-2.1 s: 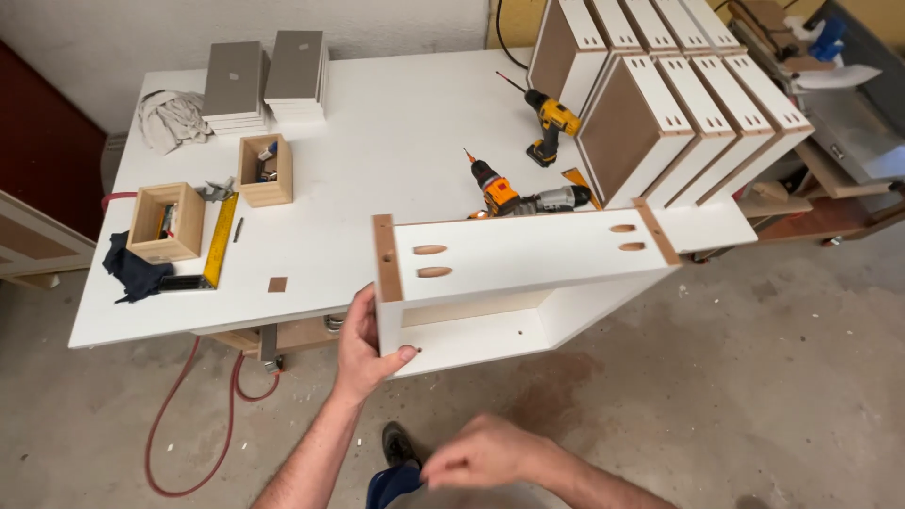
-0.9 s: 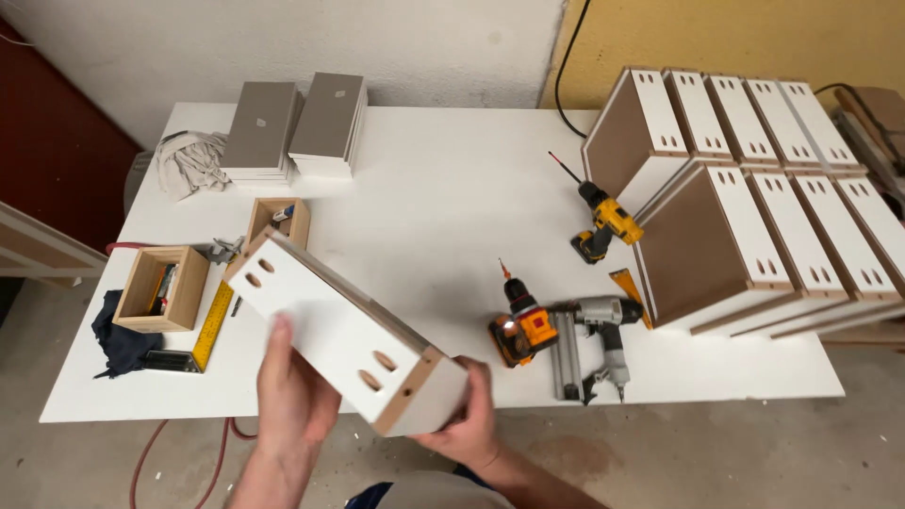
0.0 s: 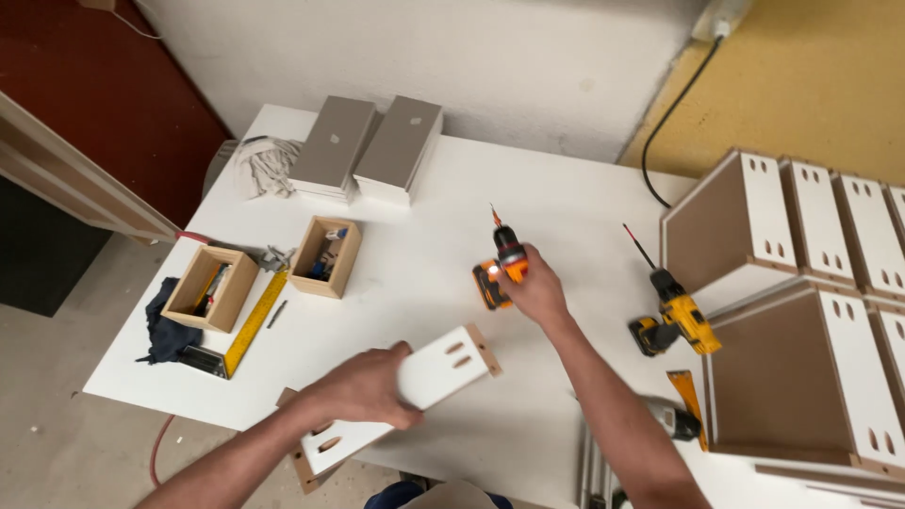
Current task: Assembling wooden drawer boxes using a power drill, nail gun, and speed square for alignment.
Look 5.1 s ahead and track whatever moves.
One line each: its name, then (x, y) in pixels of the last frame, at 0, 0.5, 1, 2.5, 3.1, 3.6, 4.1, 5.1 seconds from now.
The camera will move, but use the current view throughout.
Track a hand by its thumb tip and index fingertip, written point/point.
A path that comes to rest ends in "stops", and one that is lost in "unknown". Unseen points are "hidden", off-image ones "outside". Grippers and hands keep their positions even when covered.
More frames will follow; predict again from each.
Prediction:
white wooden drawer box: (396, 407) (451, 385) (463, 375) (415, 383) stops
orange cordless drill: (505, 267) (462, 228) (452, 236) stops
metal air blow gun: (271, 259) (271, 259) (271, 259) (271, 259) (231, 224) (133, 216) (156, 244) (233, 225)
red air hose: (156, 452) (156, 452) (156, 452) (156, 452) (124, 254) (125, 269) (114, 281) (158, 242)
left hand: (414, 423)/(408, 379) (425, 385)/(429, 347) (451, 390)/(460, 348) outside (59, 296)/(51, 304) (104, 246)/(110, 255) (91, 246)/(115, 247) (125, 237)/(134, 238)
right hand: (497, 272)/(515, 254) (449, 218)/(467, 202) (544, 290)/(537, 290) (133, 273)/(140, 277) (194, 224)/(182, 234) (62, 260)/(73, 275) (142, 249)/(132, 256) (91, 239)/(130, 227)

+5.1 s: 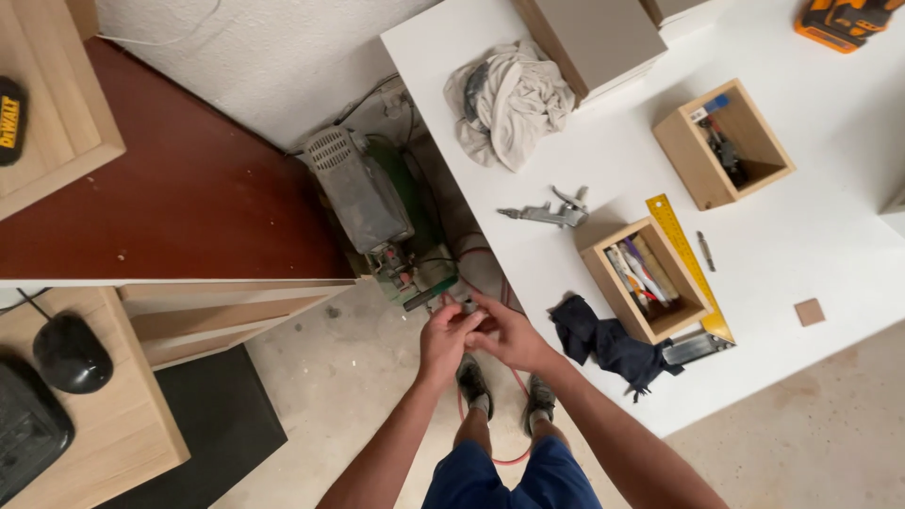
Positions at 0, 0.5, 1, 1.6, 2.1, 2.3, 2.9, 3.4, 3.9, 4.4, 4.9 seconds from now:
red air hose: (502, 290) (472, 282) (473, 270) (470, 274) (469, 273) (470, 279) (479, 384) outside outside (897, 301) outside
left hand: (474, 312)/(464, 307) (388, 269)/(389, 263) (388, 258)/(387, 257) (413, 299)/(410, 301) (416, 300)/(417, 310) (426, 315)/(419, 327) (512, 445)/(512, 427) outside outside outside outside
right hand: (463, 342)/(469, 299) (473, 298)/(484, 286) (478, 295)/(479, 276) (474, 296)/(479, 277) (471, 294)/(476, 279) (475, 294)/(479, 283) outside/(550, 499) outside outside outside outside

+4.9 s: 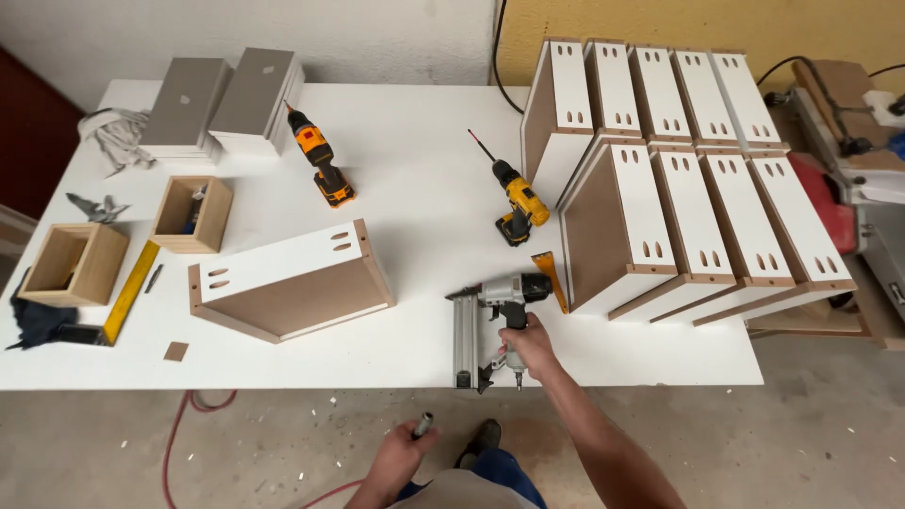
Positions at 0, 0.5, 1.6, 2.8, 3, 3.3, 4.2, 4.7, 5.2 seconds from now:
red air hose: (172, 452) outside (327, 410) stops
silver pneumatic nail gun: (498, 325) (541, 400) (479, 341) (487, 307) stops
yellow try square with black handle: (126, 300) (126, 300) (126, 300) (126, 300) (146, 274) (110, 272) (296, 342) (275, 330) (280, 328)
left hand: (439, 428)/(423, 443) (496, 480)/(468, 505) (415, 503)/(410, 488) (141, 313)/(137, 308) (148, 311)/(135, 304) (118, 312)/(105, 306) (293, 349)/(294, 346) (278, 343)/(263, 338) (279, 343)/(281, 340)
right hand: (502, 331)/(512, 324) (529, 436)/(527, 434) (467, 380)/(477, 344) (468, 336)/(479, 346) (428, 381)/(439, 399) (381, 398)/(395, 414) (330, 341)/(328, 335) (314, 331)/(313, 331) (319, 329)/(314, 329)

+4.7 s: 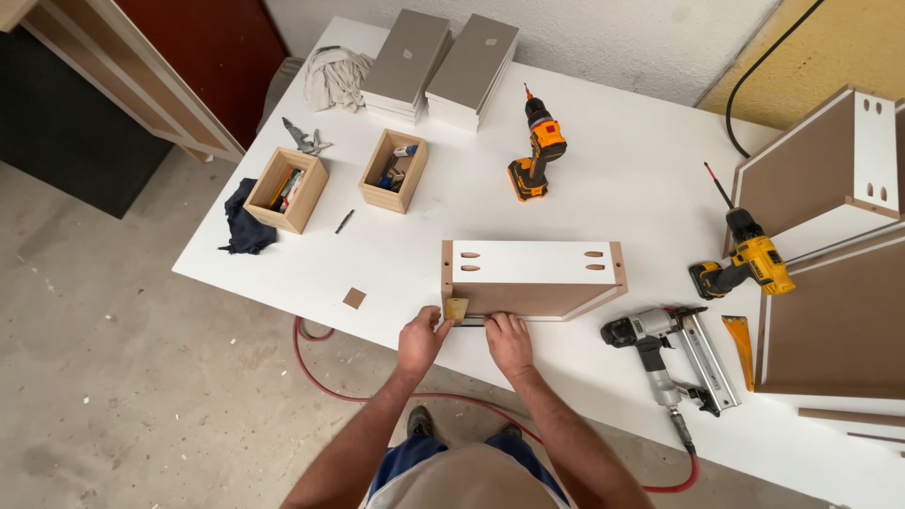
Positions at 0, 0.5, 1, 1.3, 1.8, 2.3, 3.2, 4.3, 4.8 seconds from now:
left hand: (451, 323)/(437, 313) (444, 321)/(443, 317) (429, 248)/(443, 233) (453, 265)/(463, 234) stops

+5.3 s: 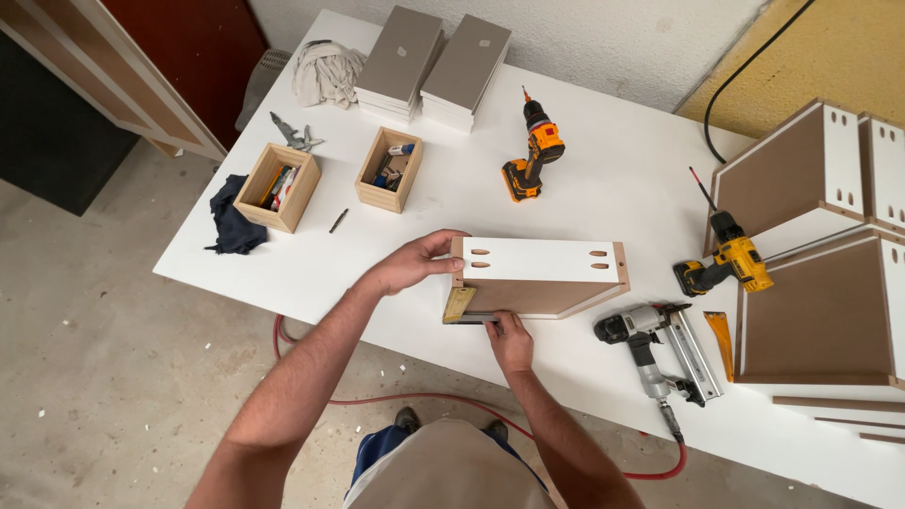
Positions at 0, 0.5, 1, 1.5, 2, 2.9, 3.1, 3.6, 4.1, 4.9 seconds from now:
yellow try square with black handle: (458, 307) (457, 308) (458, 309) (458, 310) (457, 309) (474, 344) (587, 375) (613, 237) (609, 231) (609, 231)
left hand: (470, 265)/(474, 238) (521, 250)/(517, 252) (522, 251)/(518, 254) (519, 251)/(517, 253) (518, 248)/(515, 251) (523, 247)/(517, 247) (527, 243)/(507, 260) (527, 252)/(523, 249) (523, 254)/(517, 253) (518, 257)/(515, 248)
right hand: (485, 324)/(494, 316) (485, 326)/(493, 318) (484, 327)/(493, 319) (485, 326)/(494, 319) (485, 326)/(493, 319) (499, 354)/(499, 347) (581, 399)/(580, 392) (619, 280)/(619, 280) (600, 256)/(609, 219) (556, 293)/(548, 245)

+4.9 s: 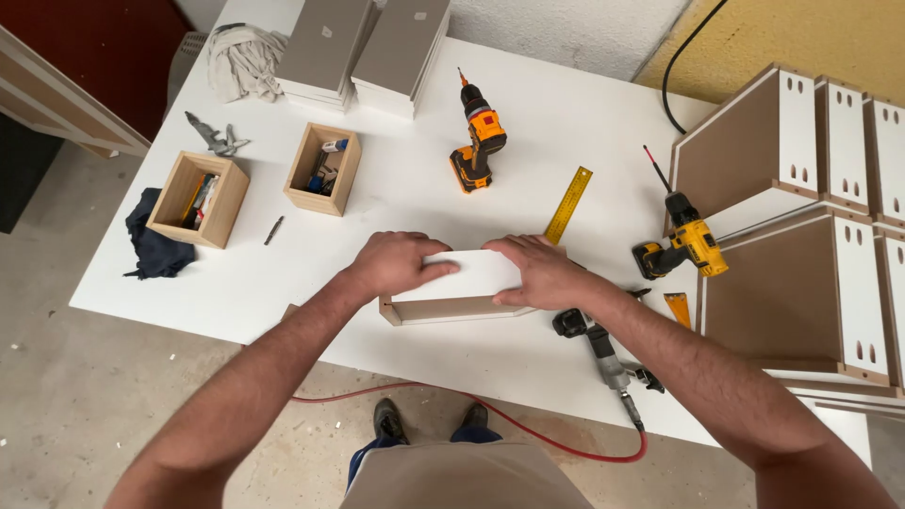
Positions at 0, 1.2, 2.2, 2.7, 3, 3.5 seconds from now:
white wooden drawer box: (464, 286) (467, 287) (480, 295) stops
left hand: (453, 270)/(453, 256) (452, 307)/(454, 261) (491, 310)/(506, 250) (487, 312)/(501, 259) (490, 315)/(501, 260) (492, 327)/(494, 302)
right hand: (498, 304)/(490, 250) (498, 300)/(485, 248) (529, 287)/(573, 252) (524, 292)/(566, 268) (525, 295)/(567, 271) (537, 374)/(528, 401)

